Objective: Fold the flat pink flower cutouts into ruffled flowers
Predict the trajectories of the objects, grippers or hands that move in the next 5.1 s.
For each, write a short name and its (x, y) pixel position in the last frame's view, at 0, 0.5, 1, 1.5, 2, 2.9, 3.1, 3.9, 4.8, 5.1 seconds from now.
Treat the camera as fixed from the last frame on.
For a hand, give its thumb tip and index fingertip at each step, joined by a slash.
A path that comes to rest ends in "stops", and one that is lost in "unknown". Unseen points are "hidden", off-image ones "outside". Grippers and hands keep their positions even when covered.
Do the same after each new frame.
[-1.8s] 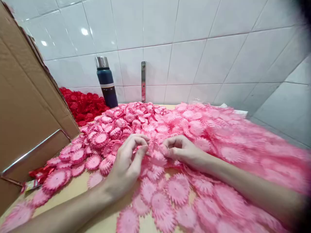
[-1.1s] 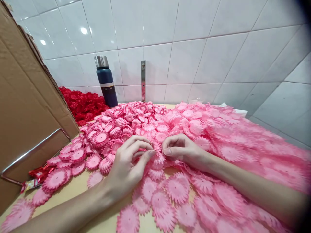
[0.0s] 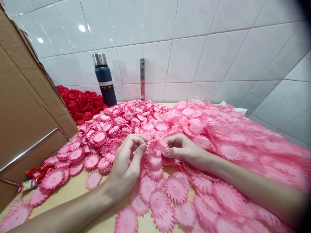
pink flower cutout: (155, 147) (133, 132) hidden hidden hidden hidden hidden hidden hidden hidden
pink flower cutout: hidden (155, 147) (155, 147) (157, 148) (157, 150) (154, 147) (155, 147) (135, 139) hidden hidden
layered pink flower cutout: hidden hidden hidden hidden hidden hidden hidden hidden (157, 153) (153, 147)
left hand: (143, 142)/(147, 147) (130, 132)/(131, 136) (152, 155)/(156, 158) (148, 151)/(153, 154) (151, 153)/(154, 157) (148, 150)/(152, 154) (147, 148)/(150, 153) (132, 132)/(133, 137) (159, 159)/(161, 151) (148, 145)/(150, 148)
right hand: (163, 155)/(170, 158) (165, 153)/(166, 156) (163, 165)/(171, 152) (161, 150)/(164, 153) (160, 160)/(162, 158) (159, 152)/(161, 145) (159, 152)/(162, 143) (160, 154)/(162, 147) (159, 155)/(163, 152) (158, 152)/(159, 149)

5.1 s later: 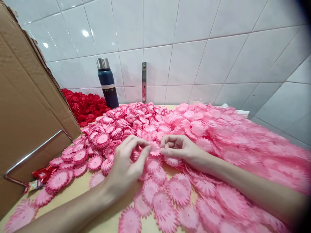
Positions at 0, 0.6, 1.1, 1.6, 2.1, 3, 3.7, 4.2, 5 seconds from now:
left hand: (149, 147)/(151, 149) (158, 158)/(143, 137) (159, 158)/(150, 154) (155, 154)/(160, 153) (155, 154)/(160, 153) (149, 148)/(151, 155) (154, 153)/(157, 155) (154, 153)/(157, 158) (150, 151)/(155, 155)
right hand: (160, 154)/(161, 151) (160, 155)/(155, 144) (159, 154)/(163, 144) (157, 151)/(158, 145) (159, 152)/(158, 145) (173, 139)/(172, 140) (158, 150)/(159, 146) (161, 153)/(161, 148) (163, 148)/(160, 151)

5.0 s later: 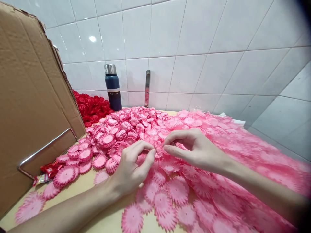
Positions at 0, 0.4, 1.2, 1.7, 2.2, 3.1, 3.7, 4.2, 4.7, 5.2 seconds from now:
layered pink flower cutout: (159, 150) (159, 150) (163, 151) (161, 153) (159, 148) (147, 138) hidden hidden hidden hidden
left hand: (154, 151)/(158, 156) (156, 154)/(159, 158) (158, 156)/(157, 157) (158, 154)/(160, 158) (155, 152)/(157, 153) (142, 138)/(142, 136) (132, 131)/(133, 129) (135, 133)/(137, 133) (138, 137)/(140, 136) (151, 149)/(154, 135)
right hand: (166, 150)/(163, 152) (163, 156)/(162, 156) (171, 135)/(175, 131) (161, 155)/(170, 151) (182, 120)/(186, 121) (161, 144)/(167, 132) (143, 157)/(141, 156) (160, 150)/(153, 153) (158, 147)/(154, 154) (156, 138)/(159, 142)

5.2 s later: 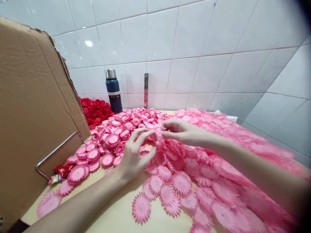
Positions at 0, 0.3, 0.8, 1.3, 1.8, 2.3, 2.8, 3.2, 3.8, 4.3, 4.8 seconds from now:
pale pink flower cutout: (158, 132) (157, 140) hidden hidden hidden hidden hidden hidden hidden hidden hidden
dark pink flower cutout stack: hidden hidden hidden hidden hidden (163, 144) (160, 143) (152, 143) (157, 144) (157, 148) (157, 143)
left hand: (154, 146)/(156, 133) (152, 145)/(153, 132) (150, 141)/(149, 130) (147, 142)/(148, 132) (148, 140)/(148, 126) (162, 154)/(163, 136) (158, 149)/(157, 142) (158, 145)/(157, 151) (166, 156)/(158, 135) (161, 153)/(167, 142) (159, 149)/(160, 134)
right hand: (159, 136)/(161, 139) (159, 136)/(158, 132) (156, 143)/(151, 118) (162, 132)/(159, 133) (153, 122)/(149, 119) (163, 155)/(155, 133) (169, 146)/(165, 140) (166, 149)/(163, 148) (163, 143)/(162, 142) stops

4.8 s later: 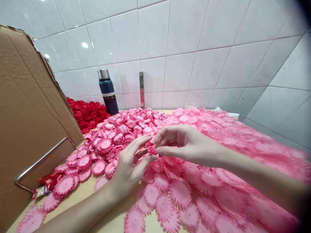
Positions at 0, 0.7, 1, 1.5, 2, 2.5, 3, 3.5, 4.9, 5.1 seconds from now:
dark pink flower cutout stack: (151, 148) (147, 147) (151, 146) (154, 151) (155, 152) (154, 149) (151, 149) (141, 144) (155, 149) (154, 148)
left hand: (153, 155)/(154, 138) (152, 152)/(152, 143) (155, 156)/(152, 136) (156, 159)/(156, 140) (157, 160)/(157, 140) (155, 157)/(156, 141) (153, 154)/(152, 151) (144, 147)/(138, 156) (158, 160)/(153, 152) (156, 156)/(155, 157)
right hand: (156, 151)/(156, 147) (156, 151)/(157, 146) (157, 148)/(157, 145) (158, 152)/(156, 145) (160, 154)/(157, 148) (167, 148)/(163, 147) (159, 153)/(155, 158) (174, 129)/(174, 130) (159, 151)/(158, 150) (158, 152)/(158, 151)

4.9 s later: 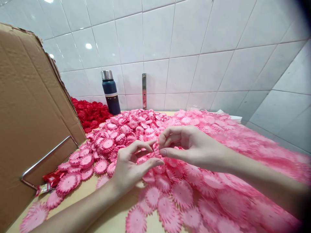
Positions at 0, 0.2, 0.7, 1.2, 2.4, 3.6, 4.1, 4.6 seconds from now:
left hand: (161, 160)/(155, 153) (159, 156)/(157, 158) (154, 151)/(160, 154) (154, 153)/(158, 159) (159, 157)/(163, 158) (161, 156)/(159, 161) (159, 154)/(160, 158) (151, 153)/(152, 161)
right hand: (161, 152)/(160, 150) (161, 153)/(161, 152) (165, 152)/(161, 151) (170, 152)/(161, 158) (168, 151)/(163, 154) (165, 147)/(163, 146) (164, 151)/(163, 151) (180, 133)/(177, 136)

